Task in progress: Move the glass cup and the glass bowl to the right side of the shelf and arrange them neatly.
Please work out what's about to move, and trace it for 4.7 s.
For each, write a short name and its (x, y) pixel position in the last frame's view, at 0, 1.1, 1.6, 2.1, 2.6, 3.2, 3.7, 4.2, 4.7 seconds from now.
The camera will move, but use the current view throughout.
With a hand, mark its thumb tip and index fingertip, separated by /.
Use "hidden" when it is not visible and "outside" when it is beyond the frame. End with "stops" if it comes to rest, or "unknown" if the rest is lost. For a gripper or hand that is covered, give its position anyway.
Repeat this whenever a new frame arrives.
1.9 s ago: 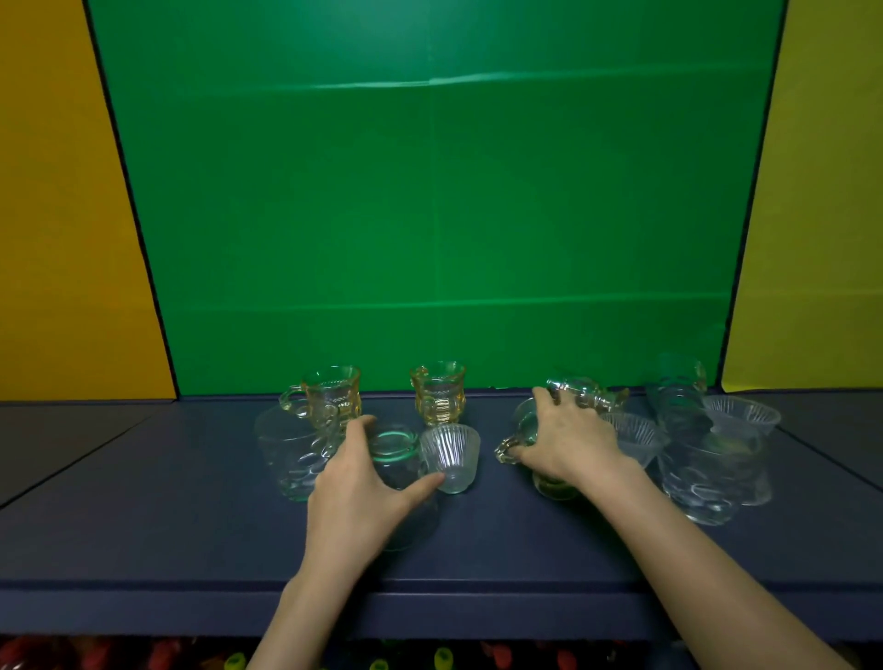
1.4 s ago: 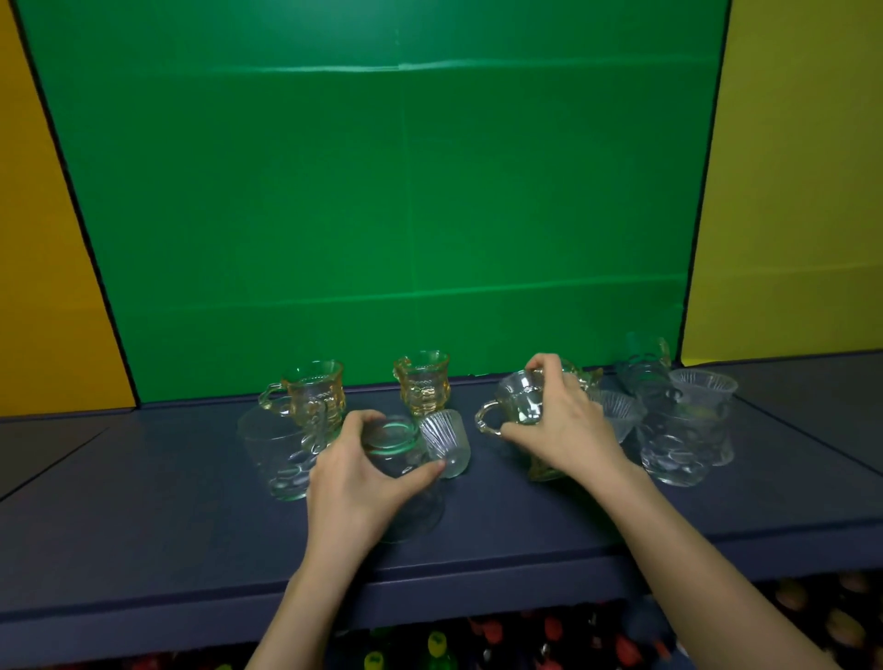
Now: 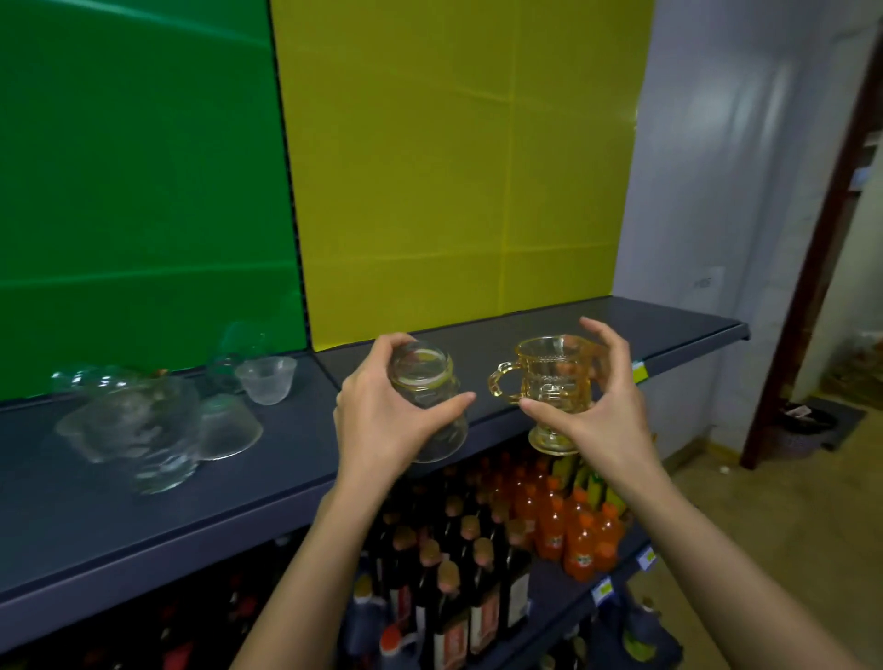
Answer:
clear dimpled glass tumbler: (429, 394) (518, 336) (521, 326) (536, 319) (512, 335) (514, 328) stops
amber footed glass mug: (555, 390) (577, 320) (574, 315) stops
left hand: (478, 395)/(423, 342) (549, 317)/(502, 308) (555, 305)/(509, 319) (571, 308)/(533, 315) (546, 343)/(506, 320) (477, 354)/(459, 345) (228, 520)/(201, 511) (187, 453)/(63, 425) (190, 456)/(130, 417)
right hand: (517, 405)/(573, 317) (563, 329)/(578, 286) (564, 327)/(572, 282) (569, 307)/(563, 306) (548, 319)/(538, 316) (519, 330)/(502, 324) (340, 444)/(316, 431) (213, 414)/(197, 381) (196, 453)/(178, 390)

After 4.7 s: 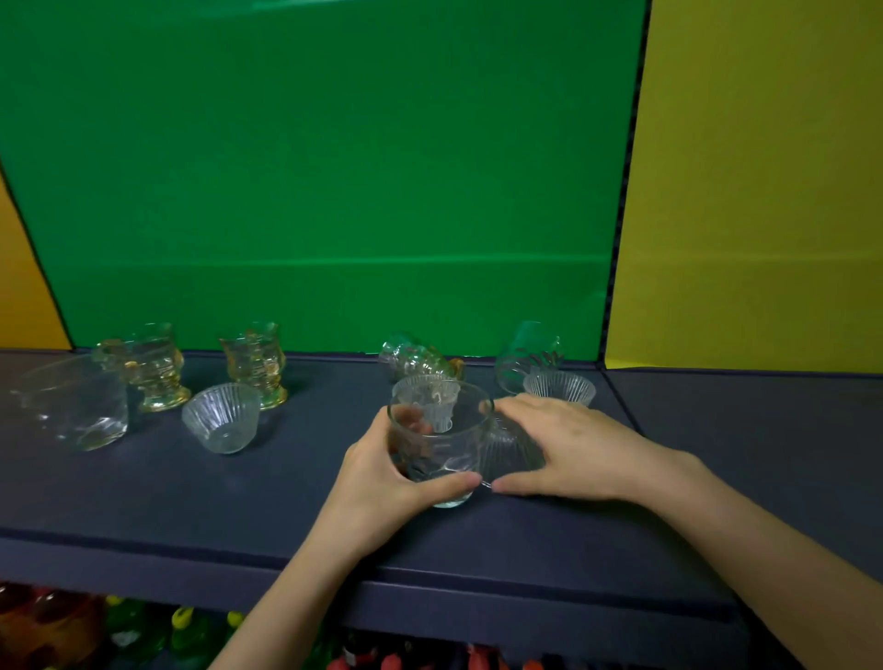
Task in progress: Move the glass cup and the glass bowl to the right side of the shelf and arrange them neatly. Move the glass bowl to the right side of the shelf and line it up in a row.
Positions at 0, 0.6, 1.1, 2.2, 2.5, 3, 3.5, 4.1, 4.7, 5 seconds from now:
clear glass tumbler: (440, 445) (391, 460) (642, 491) outside outside stops
small ribbed glass bowl: (508, 449) (541, 453) outside outside outside outside outside outside stops
left hand: (479, 486)/(434, 416) (417, 538)/(397, 437) (718, 612)/(632, 462) outside outside outside outside outside outside outside
right hand: (483, 479)/(475, 394) (498, 475)/(514, 399) outside/(865, 431) outside outside outside outside outside outside outside

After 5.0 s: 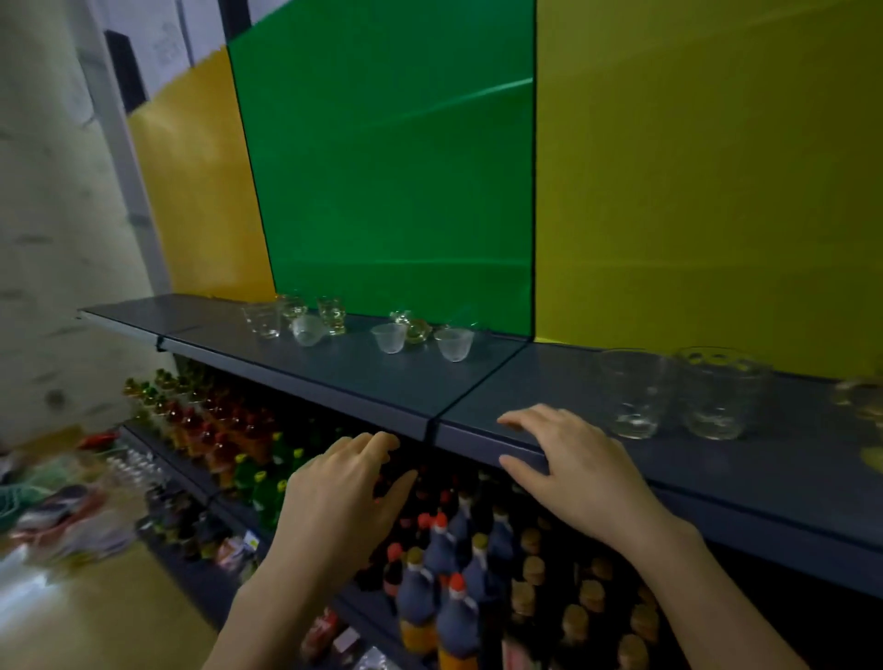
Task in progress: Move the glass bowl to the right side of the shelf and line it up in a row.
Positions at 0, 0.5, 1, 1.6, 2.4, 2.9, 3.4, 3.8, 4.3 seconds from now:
small ribbed glass bowl: (389, 337) (389, 337) (389, 337) (387, 329) (413, 333) (611, 444) outside outside outside
small ribbed glass bowl: (454, 344) (454, 344) (454, 344) (450, 335) (476, 365) (804, 582) hidden hidden outside
left hand: (414, 479)/(394, 458) (352, 396)/(340, 373) (385, 337)/(375, 315) (397, 335)/(389, 315) (414, 358)/(431, 321) (623, 498)/(641, 416) outside outside outside
right hand: (493, 444)/(488, 401) (413, 369)/(421, 345) (422, 333)/(447, 311) (422, 339)/(465, 328) (434, 364)/(489, 333) (670, 541)/(837, 504) unknown

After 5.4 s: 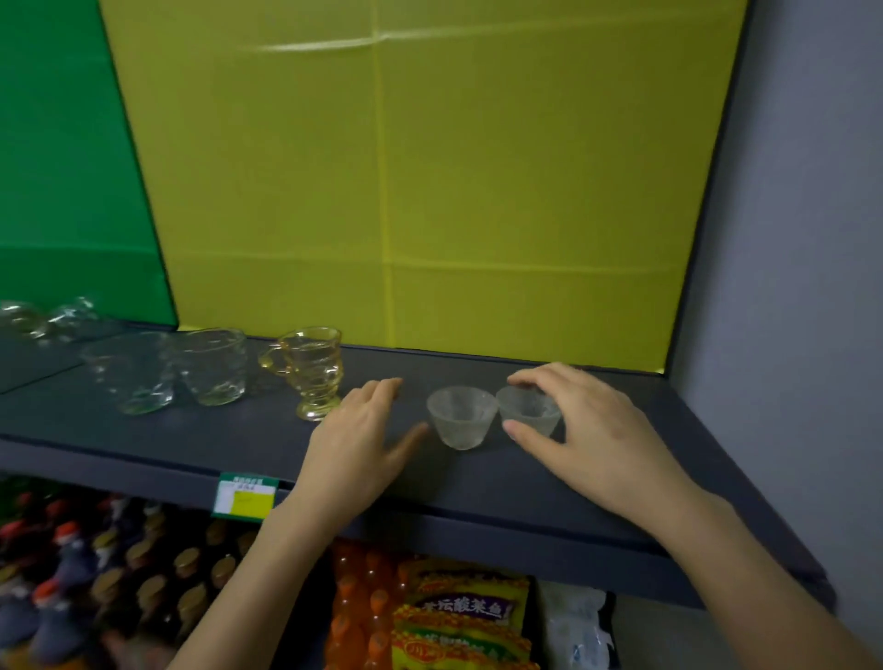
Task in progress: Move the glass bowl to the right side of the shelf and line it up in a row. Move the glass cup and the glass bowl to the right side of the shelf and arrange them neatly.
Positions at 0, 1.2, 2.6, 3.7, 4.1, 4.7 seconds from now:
left hand: (430, 421)/(402, 376) outside outside outside outside outside
right hand: (499, 413)/(498, 366) outside outside outside outside outside

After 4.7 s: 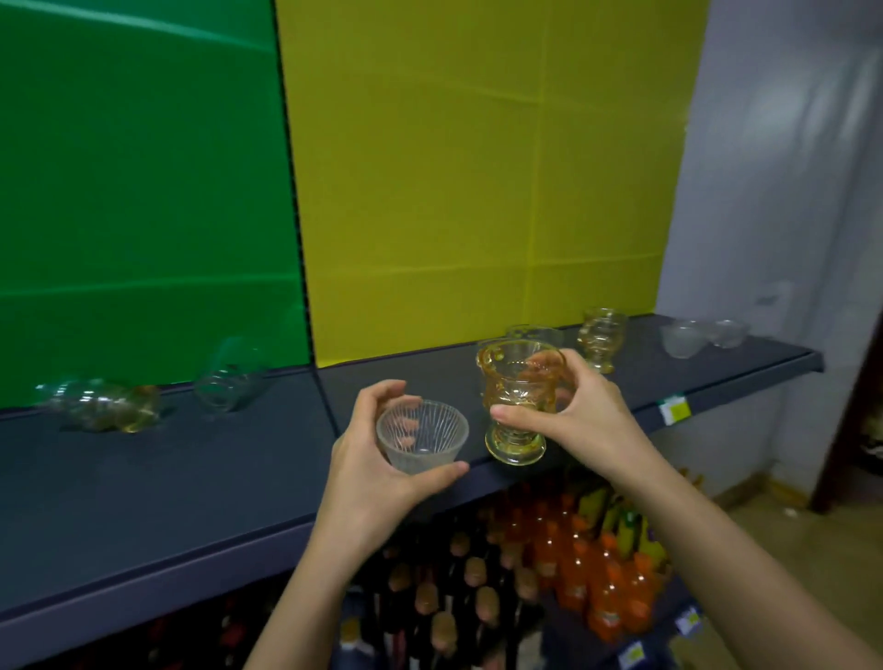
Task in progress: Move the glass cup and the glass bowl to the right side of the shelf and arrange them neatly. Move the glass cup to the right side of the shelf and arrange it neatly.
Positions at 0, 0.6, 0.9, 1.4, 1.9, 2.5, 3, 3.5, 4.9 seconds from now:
small ribbed glass bowl: (421, 435) (623, 360) (651, 331) (676, 331) (755, 335) (729, 337) stops
amber footed glass mug: (520, 398) (676, 351) (663, 337) (644, 334) stops
left hand: (473, 476)/(416, 387) (662, 391)/(612, 329) (686, 352)/(640, 305) (712, 347)/(660, 309) (788, 347)/(737, 315) (748, 342)/(714, 318) (755, 337)/(725, 315) (728, 351)/(706, 358) (134, 468)/(89, 460)
right hand: (488, 415)/(519, 366) (655, 353)/(675, 329) (648, 340)/(662, 319) (641, 342)/(637, 323) (785, 340)/(770, 330) (803, 341)/(781, 334) (791, 334)/(766, 325) (751, 350)/(721, 338) (193, 419)/(192, 391)

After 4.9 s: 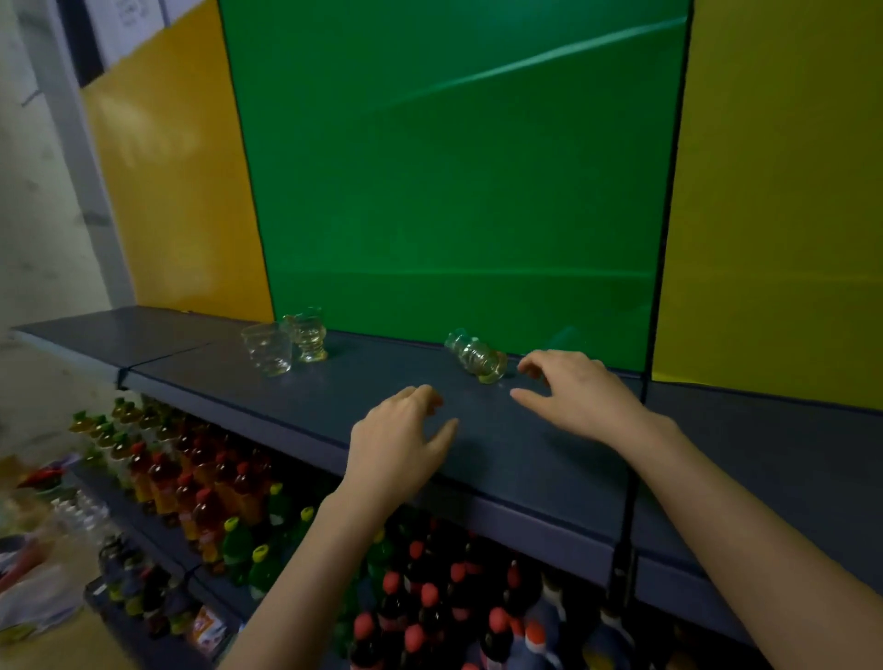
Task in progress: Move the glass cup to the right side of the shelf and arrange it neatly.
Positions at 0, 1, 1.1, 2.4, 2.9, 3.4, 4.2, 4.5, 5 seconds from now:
amber footed glass mug: (477, 356) (480, 355) (484, 354) (532, 342) (635, 398) outside outside outside outside
clear glass tumbler: hidden (528, 354) (526, 353) (526, 347) (737, 435) hidden outside outside outside
left hand: (458, 409)/(441, 392) (475, 336)/(451, 341) (482, 332)/(453, 336) (520, 357)/(530, 333) (629, 442)/(631, 368) outside outside outside unknown
right hand: (507, 389)/(517, 366) (507, 345)/(576, 338) (505, 349)/(572, 342) (526, 338)/(604, 338) (720, 427)/(847, 430) outside outside outside unknown

